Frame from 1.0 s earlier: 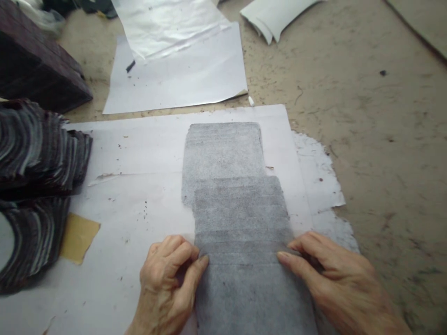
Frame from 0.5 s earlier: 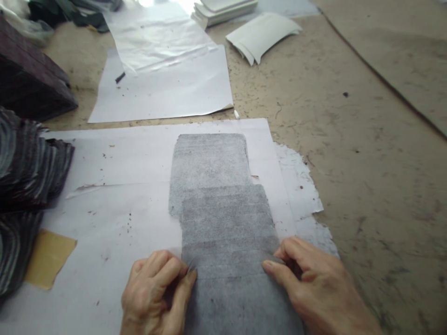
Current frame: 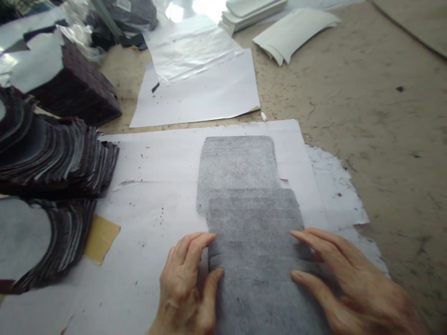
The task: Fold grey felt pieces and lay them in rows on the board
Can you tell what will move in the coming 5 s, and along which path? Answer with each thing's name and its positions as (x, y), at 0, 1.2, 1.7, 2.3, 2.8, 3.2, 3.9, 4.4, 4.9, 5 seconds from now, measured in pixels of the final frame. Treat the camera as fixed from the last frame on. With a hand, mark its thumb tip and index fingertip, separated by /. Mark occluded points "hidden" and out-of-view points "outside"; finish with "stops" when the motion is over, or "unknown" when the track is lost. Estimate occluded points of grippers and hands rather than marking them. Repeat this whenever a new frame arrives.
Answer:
stack of grey felt pieces: (267, 298) (270, 320) (267, 333) (266, 327) (269, 328) (269, 329) (267, 324) outside (264, 334) (264, 323)
left hand: (209, 265)/(212, 240) (199, 259)/(200, 251) (217, 293)/(219, 271) (216, 288)/(211, 283) (211, 282)/(208, 295) (213, 282)/(209, 293) (212, 282)/(211, 284) (216, 278)/(207, 289) (212, 277)/(210, 277) (211, 277)/(209, 270)
right hand: (303, 266)/(297, 236) (329, 270)/(327, 257) (306, 301)/(303, 287) (312, 295)/(313, 283) (314, 288)/(320, 304) (312, 286)/(323, 309) (309, 294)/(320, 303) (312, 294)/(317, 308) (321, 301)/(328, 307) (315, 281)/(321, 273)

